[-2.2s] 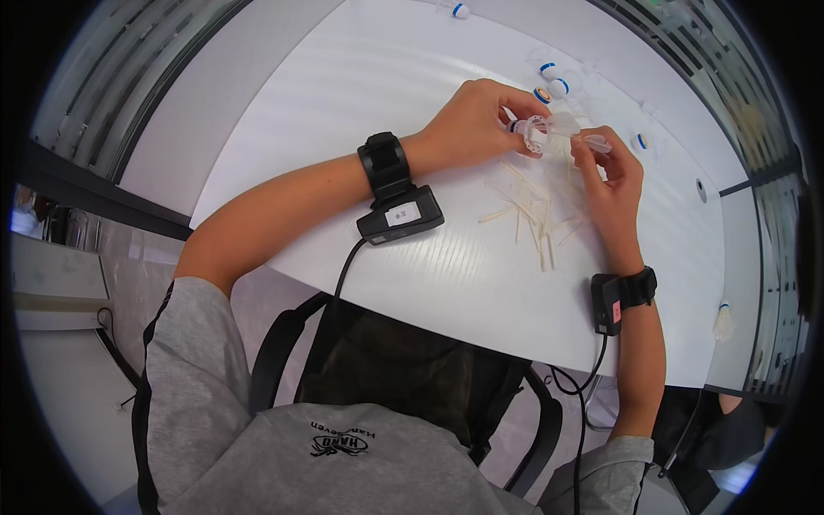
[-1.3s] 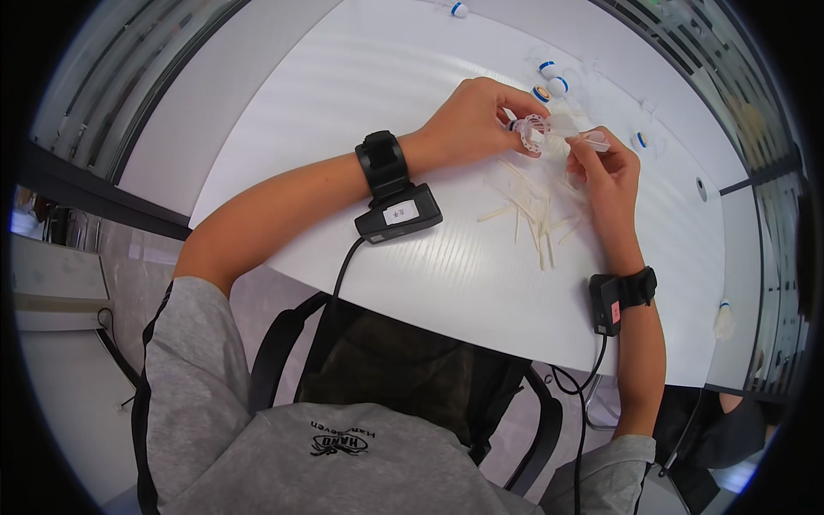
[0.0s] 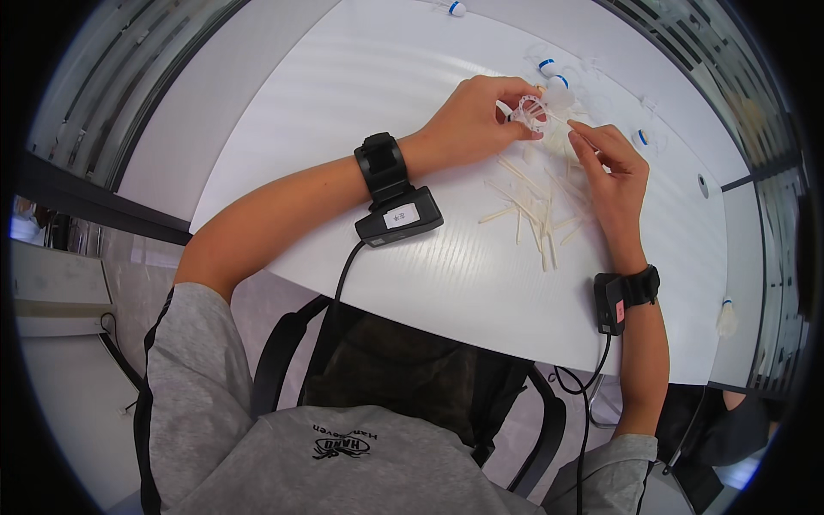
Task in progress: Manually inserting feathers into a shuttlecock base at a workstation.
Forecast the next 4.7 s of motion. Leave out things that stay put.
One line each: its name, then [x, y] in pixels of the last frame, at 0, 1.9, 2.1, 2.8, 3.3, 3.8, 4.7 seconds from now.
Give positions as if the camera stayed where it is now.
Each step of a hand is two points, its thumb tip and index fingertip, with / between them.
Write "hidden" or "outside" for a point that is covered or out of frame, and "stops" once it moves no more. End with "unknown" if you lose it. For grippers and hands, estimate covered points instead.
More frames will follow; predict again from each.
partly feathered shuttlecock with blue band: [530, 113] [523, 125] [524, 125] [533, 127] [534, 125] [535, 129] [538, 132]
left hand: [532, 134]/[537, 105] [527, 139]/[536, 113] [525, 140]/[537, 114] [530, 142]/[545, 111] [533, 142]/[544, 110] [534, 152]/[544, 116] [535, 155]/[543, 117]
right hand: [574, 140]/[571, 125] [569, 152]/[567, 141] [570, 149]/[570, 142] [571, 135]/[572, 136] [557, 138]/[558, 134] [573, 131]/[570, 130] [570, 133]/[565, 133]

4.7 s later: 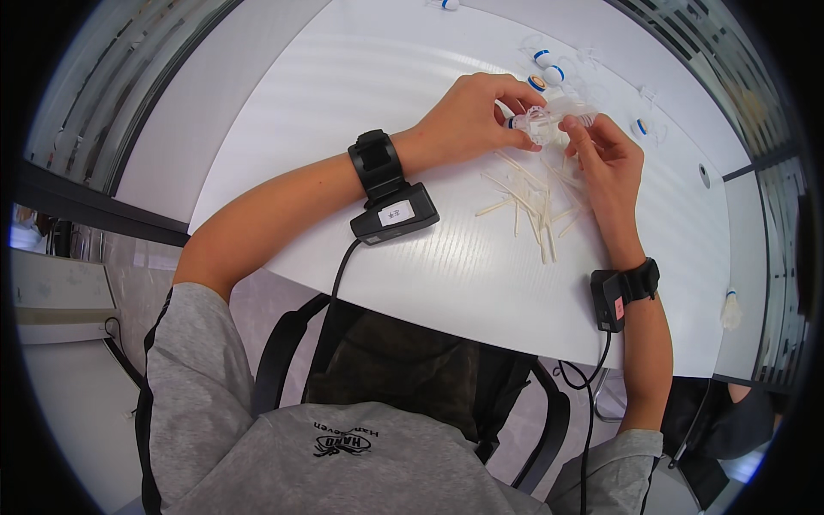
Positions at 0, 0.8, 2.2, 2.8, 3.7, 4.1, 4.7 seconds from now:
right hand: [567, 124]/[562, 124] [559, 133]/[560, 123] [557, 136]/[562, 130] [554, 137]/[557, 137] [555, 133]/[555, 125] [567, 130]/[566, 125] [565, 130]/[565, 128]

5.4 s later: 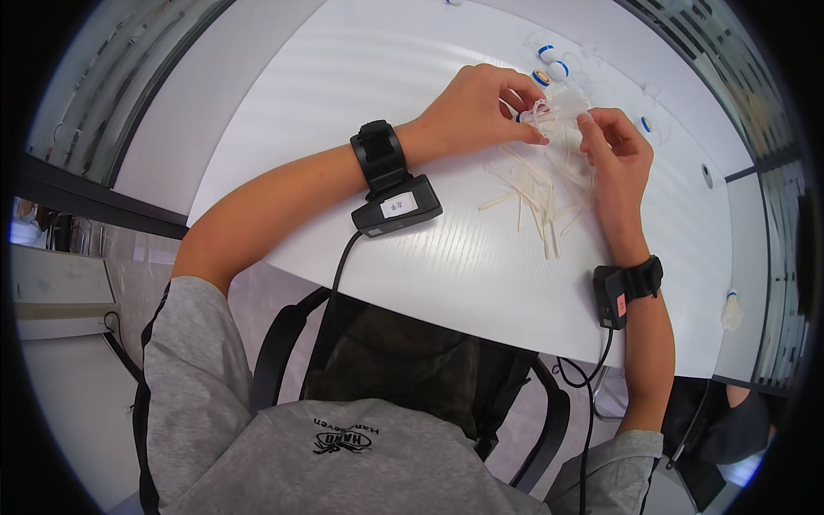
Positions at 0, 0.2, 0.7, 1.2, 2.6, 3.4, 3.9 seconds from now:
partly feathered shuttlecock with blue band: [541, 116] [544, 118] [551, 135] [549, 136] [546, 118] [552, 112] [556, 114]
left hand: [538, 142]/[538, 111] [538, 145]/[539, 112] [537, 152]/[551, 125] [539, 154]/[551, 126] [547, 147]/[543, 114] [550, 143]/[549, 118] [554, 149]/[554, 122]
right hand: [581, 119]/[582, 122] [566, 126]/[566, 120] [565, 138]/[562, 128] [579, 132]/[576, 128] [577, 119]/[572, 118] [584, 119]/[582, 114] [585, 122]/[585, 117]

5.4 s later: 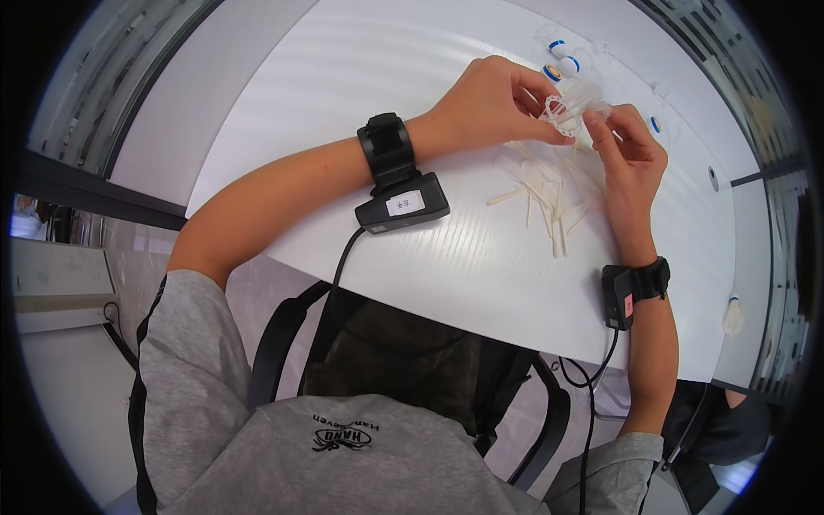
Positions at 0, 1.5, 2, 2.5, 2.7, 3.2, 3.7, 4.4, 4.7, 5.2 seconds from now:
partly feathered shuttlecock with blue band: [561, 112] [555, 112] [554, 117] [555, 116] [551, 105] [548, 77] [553, 82] [587, 130] [583, 119] [584, 127]
white feather: [594, 109] [577, 105] [583, 108] [586, 105] hidden hidden hidden hidden hidden hidden
white feather: hidden hidden hidden hidden hidden hidden [589, 139] [612, 128] stops
left hand: [563, 146]/[558, 114] [562, 150]/[548, 118] [560, 155]/[545, 124] [565, 159]/[550, 129] [570, 146]/[545, 117] [559, 114]/[551, 84] [564, 120]/[554, 91] [582, 175]/[585, 160] [580, 165]/[572, 148] [582, 166]/[572, 151]
right hand: [590, 123]/[591, 118] [580, 121]/[570, 118] [590, 115]/[584, 112] [602, 112]/[591, 109] [599, 114]/[598, 111] [577, 135]/[590, 119] [593, 120]/[597, 105] [605, 125]/[617, 105] [608, 113]/[604, 99] [614, 112]/[600, 105]

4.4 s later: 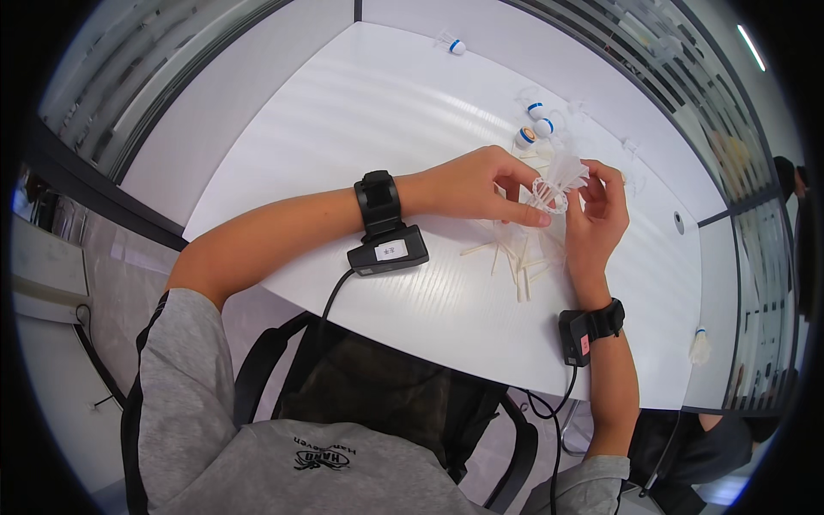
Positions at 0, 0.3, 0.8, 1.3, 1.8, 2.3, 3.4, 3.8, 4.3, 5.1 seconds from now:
partly feathered shuttlecock with blue band: [551, 188] [549, 178] [548, 185] [546, 171] [529, 147] [529, 160] [531, 170] stops
white feather: [575, 184] [577, 177] [575, 181] [567, 171] [569, 162] [584, 162] [577, 164] [575, 164] [566, 167] [563, 167]
left hand: [544, 229]/[548, 214] [543, 220]/[538, 204] [545, 221]/[537, 207] [542, 208]/[545, 192] [528, 179]/[526, 163] [522, 191]/[522, 169] [516, 195]/[520, 165] stops
right hand: [569, 182]/[581, 163] [573, 171]/[570, 158] [578, 170]/[566, 164] [558, 175]/[551, 176] [567, 167]/[561, 163] [581, 167]/[578, 158] [574, 171]/[571, 163] [572, 172]/[569, 164] [564, 173]/[562, 164] [557, 175]/[556, 166]

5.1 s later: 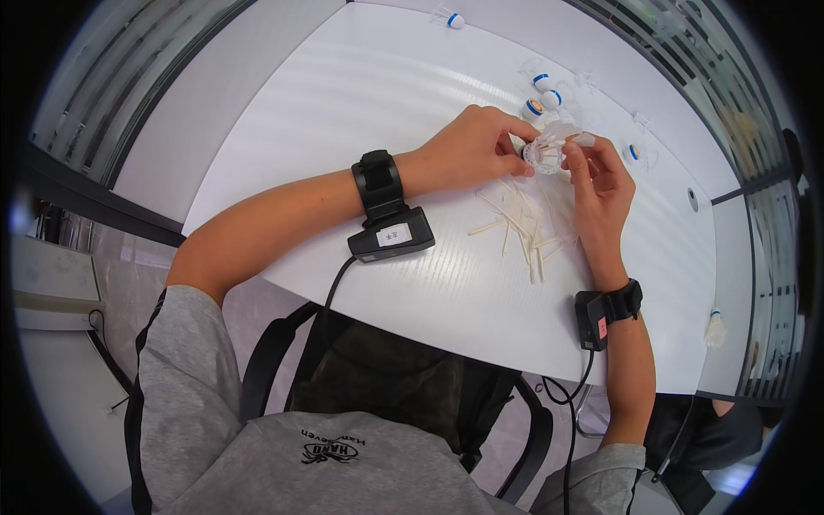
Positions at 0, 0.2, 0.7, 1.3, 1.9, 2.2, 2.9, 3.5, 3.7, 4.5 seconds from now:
partly feathered shuttlecock with blue band: [545, 151] [545, 152] [545, 151] [545, 135] [529, 110] [528, 106] [511, 90] [515, 95] [519, 99] [534, 127]
white feather: [574, 142] [573, 143] [570, 143] [560, 132] hidden hidden hidden hidden hidden hidden
white feather: hidden hidden hidden hidden hidden hidden hidden [514, 173] [520, 169] [547, 155]
left hand: [525, 171]/[530, 140] [525, 171]/[531, 141] [525, 173]/[530, 142] [529, 164]/[528, 135] [532, 143]/[519, 120] [530, 137]/[514, 116] [527, 121]/[503, 110] [528, 122]/[512, 116] [533, 127]/[517, 118] [537, 158]/[529, 134]
right hand: [568, 150]/[567, 140] [567, 150]/[566, 141] [564, 149]/[563, 145] [567, 152]/[565, 144] [543, 168]/[554, 129] [523, 177]/[536, 131] [543, 169]/[544, 141] [538, 178]/[533, 157] [539, 177]/[535, 157] [560, 155]/[570, 133]

